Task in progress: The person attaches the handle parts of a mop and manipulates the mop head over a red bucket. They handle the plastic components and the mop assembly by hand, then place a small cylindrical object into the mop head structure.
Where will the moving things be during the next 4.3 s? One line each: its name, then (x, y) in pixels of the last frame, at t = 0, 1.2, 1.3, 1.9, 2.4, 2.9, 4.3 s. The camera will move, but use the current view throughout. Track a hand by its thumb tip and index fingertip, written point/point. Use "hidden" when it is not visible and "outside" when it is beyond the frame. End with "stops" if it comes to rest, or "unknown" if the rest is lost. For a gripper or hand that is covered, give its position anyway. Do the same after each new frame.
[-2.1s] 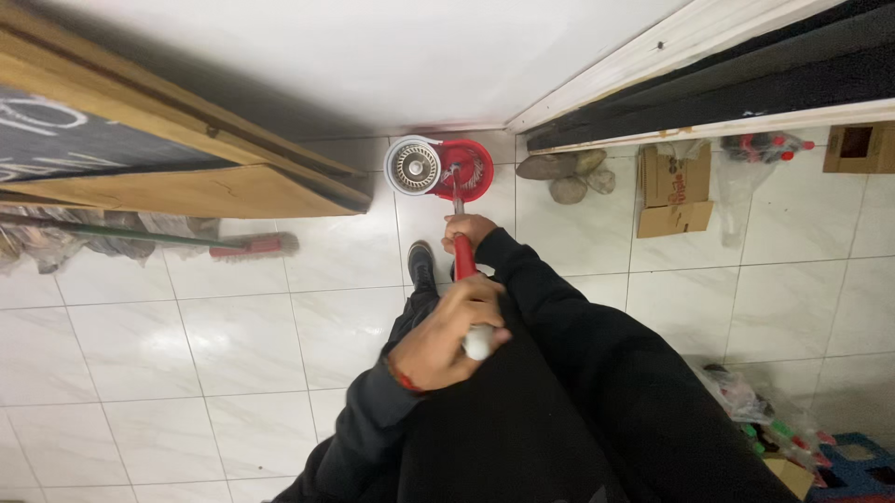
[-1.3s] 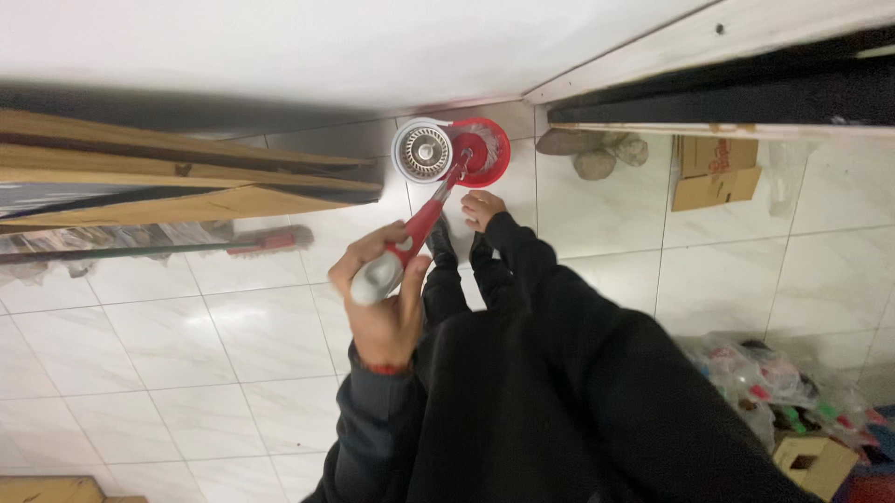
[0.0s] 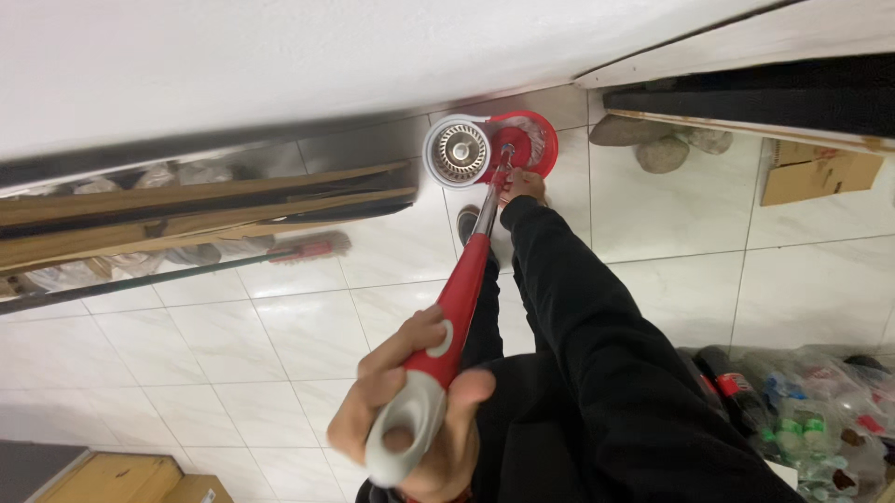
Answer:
red and grey spin mop: (473, 263) (606, 258) (605, 263) (616, 315) (614, 312) (596, 262) (609, 192)
left hand: (471, 392)/(380, 388) (692, 370)/(694, 329) (674, 364)/(675, 326) (703, 438)/(708, 399) (689, 403)/(688, 365) (659, 324)/(644, 296) (622, 194)/(630, 170)
right hand: (530, 190)/(523, 200) (574, 223)/(584, 200) (571, 237)/(585, 224) (572, 257)/(577, 235) (569, 268)/(578, 248) (566, 237)/(583, 227) (611, 200)/(611, 164)

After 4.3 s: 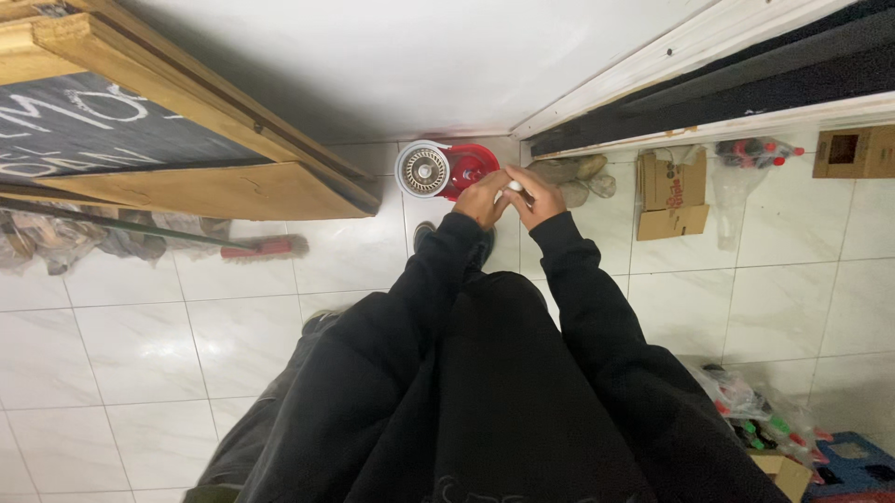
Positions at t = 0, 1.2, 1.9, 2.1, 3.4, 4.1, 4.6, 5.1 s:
red and grey spin mop: (506, 184) (509, 203) (508, 187) (506, 186) (490, 179) (515, 204) (517, 203) (511, 190)
left hand: (515, 191)/(520, 175) (523, 204)/(523, 180) (514, 191)/(511, 169) (511, 196)/(509, 176) (487, 187)/(493, 171) (535, 207)/(524, 193) (533, 207)/(528, 190) (523, 199)/(518, 182)
right hand: (506, 185)/(506, 161) (520, 207)/(517, 192) (507, 188)/(516, 180) (506, 190)/(514, 182) (487, 187)/(492, 178) (531, 214)/(519, 178) (524, 212)/(518, 179) (520, 201)/(517, 172)

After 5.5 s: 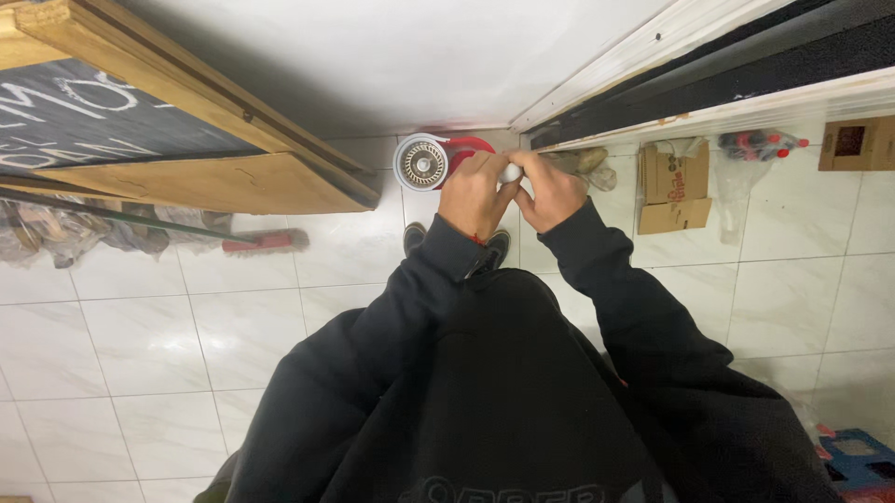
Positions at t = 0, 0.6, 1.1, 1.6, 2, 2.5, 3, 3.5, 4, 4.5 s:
red and grey spin mop: (508, 172) (499, 182) (489, 186) (489, 187) (500, 188) (512, 189) (509, 192) (498, 189) (494, 189) (485, 197)
left hand: (516, 181)/(508, 166) (502, 191)/(504, 177) (498, 194)/(501, 176) (498, 198)/(504, 178) (517, 193)/(510, 186) (533, 200)/(527, 175) (526, 193)/(524, 176) (510, 194)/(509, 179) (506, 195)/(506, 177) (492, 199)/(491, 182)
right hand: (514, 183)/(511, 160) (505, 192)/(505, 174) (498, 196)/(498, 180) (500, 206)/(502, 187) (508, 205)/(513, 168) (521, 200)/(526, 168) (522, 193)/(506, 165) (502, 197)/(489, 171) (501, 197)/(492, 171) (486, 202)/(479, 177)

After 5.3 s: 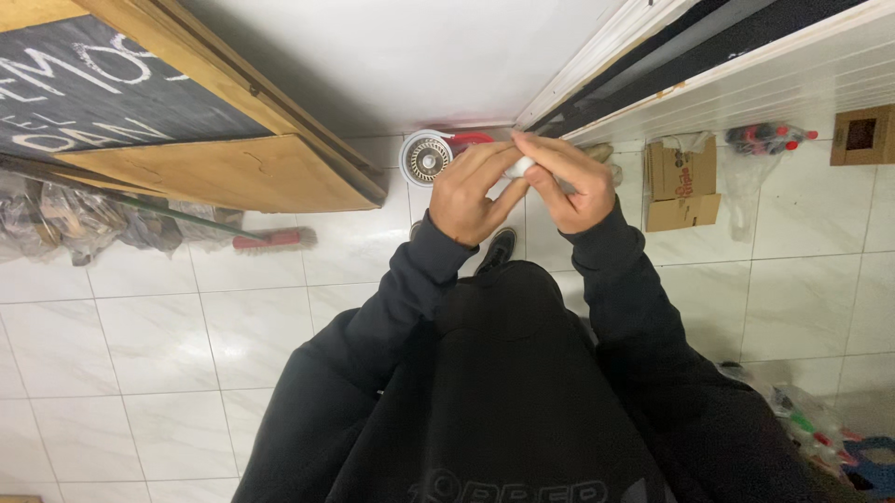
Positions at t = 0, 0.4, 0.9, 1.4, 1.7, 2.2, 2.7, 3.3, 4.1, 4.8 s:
red and grey spin mop: (517, 166) (512, 153) (503, 160) (497, 161) (492, 165) (494, 164) (511, 167) (518, 162) (510, 160) (502, 158)
left hand: (531, 173)/(528, 150) (528, 160)/(528, 140) (515, 164)/(512, 155) (507, 165)/(502, 154) (503, 171)/(501, 159) (499, 167)/(500, 156) (518, 175)/(522, 154) (532, 170)/(533, 151) (523, 165)/(527, 146) (512, 166)/(511, 152)
right hand: (525, 169)/(516, 139) (523, 148)/(513, 125) (509, 155)/(501, 137) (497, 154)/(494, 141) (494, 158)/(491, 144) (495, 163)/(495, 149) (514, 162)/(516, 143) (527, 163)/(523, 133) (522, 149)/(510, 125) (506, 149)/(497, 130)

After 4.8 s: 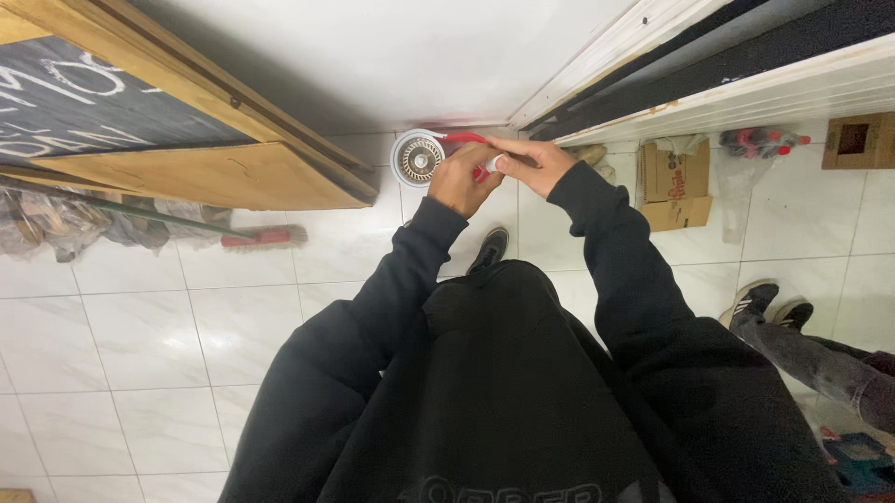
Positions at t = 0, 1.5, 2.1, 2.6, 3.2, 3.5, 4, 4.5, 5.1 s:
red and grey spin mop: (489, 166) (508, 162) (504, 158) (505, 156) (493, 162) (485, 166) (483, 165) (506, 167) (508, 173)
left hand: (500, 173)/(500, 159) (519, 172)/(519, 146) (514, 160)/(517, 135) (519, 162)/(524, 142) (506, 165)/(507, 147) (496, 166)/(498, 152) (490, 175)/(491, 157) (514, 175)/(518, 156) (519, 178)/(523, 157)
right hand: (493, 160)/(485, 139) (507, 165)/(513, 133) (507, 155)/(503, 123) (512, 149)/(506, 125) (489, 157)/(489, 138) (481, 159)/(486, 144) (479, 165)/(487, 152) (514, 164)/(515, 144) (518, 165)/(514, 137)

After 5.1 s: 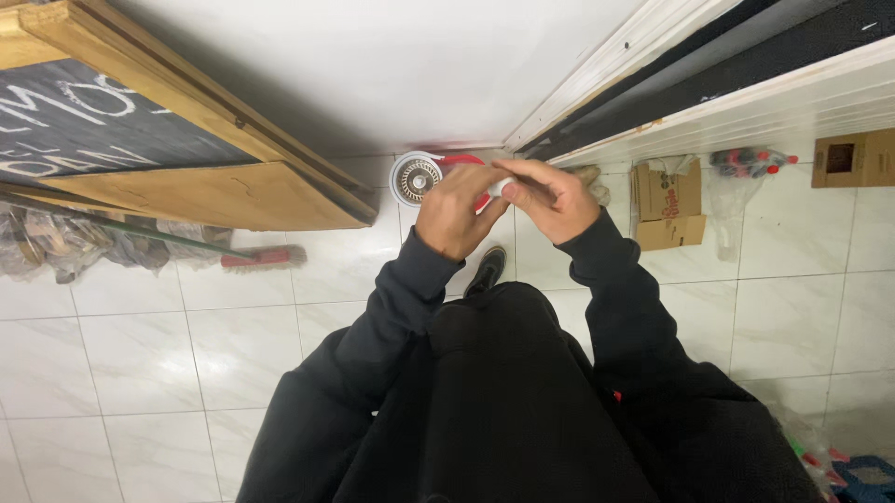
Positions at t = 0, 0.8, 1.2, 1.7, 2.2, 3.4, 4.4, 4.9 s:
red and grey spin mop: (495, 189) (491, 178) (483, 179) (483, 183) (475, 190) (501, 181) (491, 185) (486, 187)
left hand: (507, 194)/(509, 173) (502, 185)/(504, 167) (496, 184)/(499, 166) (489, 192)/(495, 174) (487, 199)/(491, 184) (514, 189)/(518, 165) (510, 198)/(515, 178) (503, 198)/(510, 177)
right hand: (504, 181)/(499, 155) (492, 173)/(492, 155) (488, 174)/(500, 162) (481, 180)/(492, 172) (479, 193)/(484, 184) (506, 176)/(505, 156) (498, 190)/(498, 164) (495, 187)/(502, 170)

